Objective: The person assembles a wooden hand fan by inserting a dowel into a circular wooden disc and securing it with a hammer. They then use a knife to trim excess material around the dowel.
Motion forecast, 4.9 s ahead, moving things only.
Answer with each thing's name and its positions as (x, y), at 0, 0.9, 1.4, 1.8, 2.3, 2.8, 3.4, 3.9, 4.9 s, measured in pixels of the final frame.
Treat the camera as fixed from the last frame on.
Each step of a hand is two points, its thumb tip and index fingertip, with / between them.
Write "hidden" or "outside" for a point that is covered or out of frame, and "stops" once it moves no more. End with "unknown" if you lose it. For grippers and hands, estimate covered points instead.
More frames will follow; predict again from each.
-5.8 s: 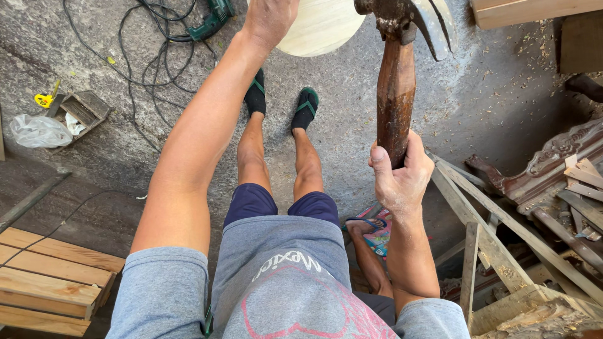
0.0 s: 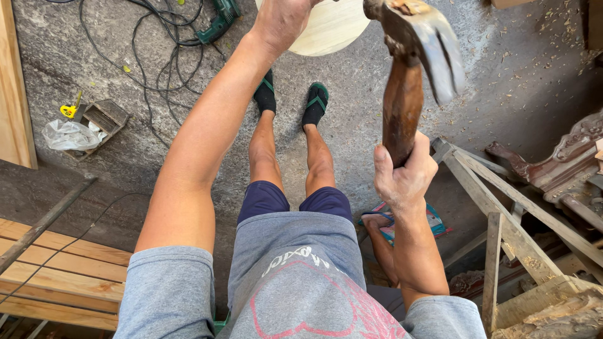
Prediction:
claw hammer with wooden handle: (405, 85) (446, 80) (413, 72) (411, 79) outside outside outside stops
wooden dowel with two round discs: (325, 23) (325, 23) (325, 23) (325, 23) (325, 23) (325, 23) (261, 65) (239, 103) (205, 194)
slim dark metal punch tool: hidden hidden hidden hidden (115, 19) (175, 95) (222, 86) (258, 79) hidden
right hand: (375, 140)/(399, 126) (393, 140)/(411, 130) (383, 139)/(403, 127) (382, 142)/(403, 128) (401, 47)/(430, 21) outside (300, 74)/(300, 91) (284, 81)/(290, 72) (380, 218)/(375, 154)

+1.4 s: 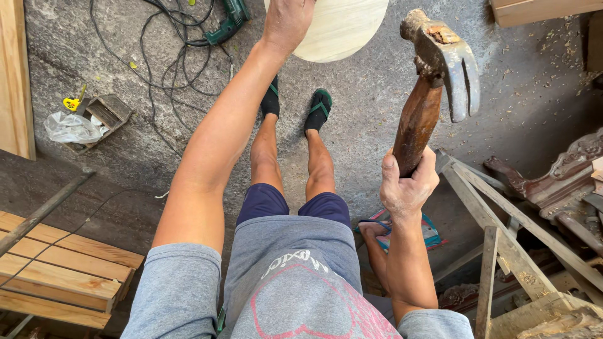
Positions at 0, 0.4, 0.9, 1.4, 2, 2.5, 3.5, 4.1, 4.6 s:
claw hammer with wooden handle: (425, 96) (423, 103) outside outside outside stops
wooden dowel with two round discs: (337, 25) (337, 25) (337, 25) (337, 25) (271, 73) (247, 108) (212, 194) (267, 38) outside
slim dark metal punch tool: hidden hidden (133, 19) (183, 95) (230, 90) (266, 85) hidden hidden hidden
right hand: (387, 154)/(407, 144) (386, 157)/(407, 145) (409, 67)/(439, 44) outside (308, 84)/(307, 100) (292, 89)/(298, 81) (382, 233)/(381, 170) (359, 112)/(365, 85) (343, 43)/(348, 32)

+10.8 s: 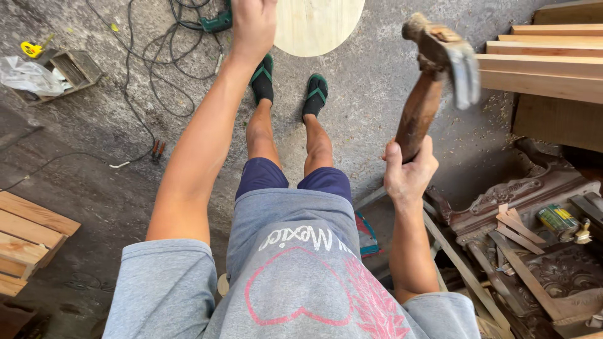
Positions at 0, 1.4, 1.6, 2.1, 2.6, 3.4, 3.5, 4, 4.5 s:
claw hammer with wooden handle: (425, 97) outside outside (375, 21) stops
wooden dowel with two round discs: (313, 19) (313, 19) (313, 19) (313, 19) (250, 85) (218, 188) (215, 193) (207, 198) (198, 202)
steel knife blade: hidden outside outside outside outside (226, 273) (232, 257) (233, 255) (204, 317)
left hand: outside outside outside (211, 92)/(188, 70) (279, 111)/(265, 96) (265, 130)/(248, 111) (262, 133)/(245, 115) (247, 141)/(232, 122) (237, 138)/(224, 120)
right hand: (390, 140)/(402, 136) outside outside outside outside (269, 230)/(252, 229) (273, 228)/(254, 229) (272, 229)/(254, 234) (252, 275)/(218, 284)

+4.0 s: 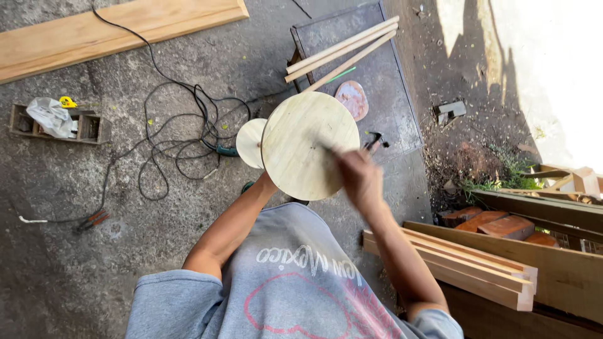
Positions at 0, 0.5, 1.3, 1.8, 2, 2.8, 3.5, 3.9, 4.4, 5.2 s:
wooden dowel with two round discs: (292, 146) (287, 144) (234, 124) (217, 147) (215, 162) (274, 161) (263, 165) (265, 173) (220, 138) (246, 92)
steel knife blade: (332, 151) (297, 176) (401, 142) (428, 153) (386, 190) (332, 160) (342, 148) (361, 165) (380, 182) (411, 159)
left hand: (306, 153)/(305, 137) (303, 146)/(303, 132) (185, 51)/(195, 72) (93, 72)/(123, 87) (156, 109)/(184, 117) (239, 137)/(253, 140) (247, 143)/(263, 140) (241, 162)/(261, 152) (233, 119)/(232, 122) (226, 60)/(228, 58)
right hand: (348, 161)/(342, 153) (328, 179)/(314, 163) (391, 141)/(394, 153) (431, 149)/(402, 150) (389, 184)/(377, 165) (338, 175)/(341, 161) (348, 173)/(347, 161) (371, 225)/(369, 218) (379, 187)/(377, 185) (406, 174)/(407, 168)

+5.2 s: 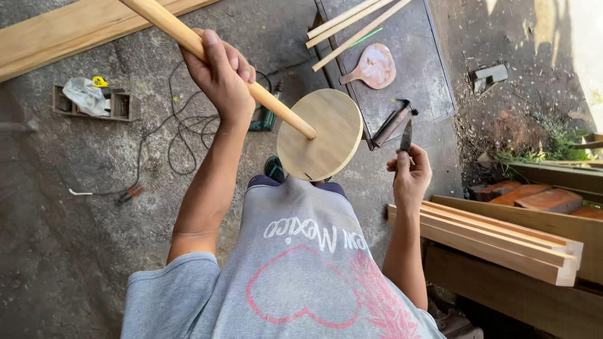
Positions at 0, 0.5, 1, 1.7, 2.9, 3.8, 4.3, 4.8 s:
claw hammer with wooden handle: (393, 124) (393, 124) (393, 124) (393, 124) (313, 219) (75, 137) (54, 116) (17, 97)
wooden dowel with two round discs: (226, 68) (284, 65) (352, 76) (313, 101) outside outside outside outside
steel knife blade: (406, 139) (404, 170) (398, 161) (384, 149) hidden hidden hidden hidden
slim dark metal punch tool: (384, 125) (384, 125) (384, 125) (384, 125) (310, 231) (120, 152) (112, 135) hidden
left hand: (212, 41)/(215, 40) (304, 54)/(302, 75) (379, 87)/(371, 97) (343, 112)/(337, 123) (37, 198)/(50, 210) outside outside outside
right hand: (402, 155)/(403, 149) (397, 177)/(401, 172) (390, 157)/(405, 161) (379, 156)/(393, 156) (308, 223)/(328, 213) (127, 160)/(142, 151) (128, 154)/(142, 147) (122, 148)/(137, 142)

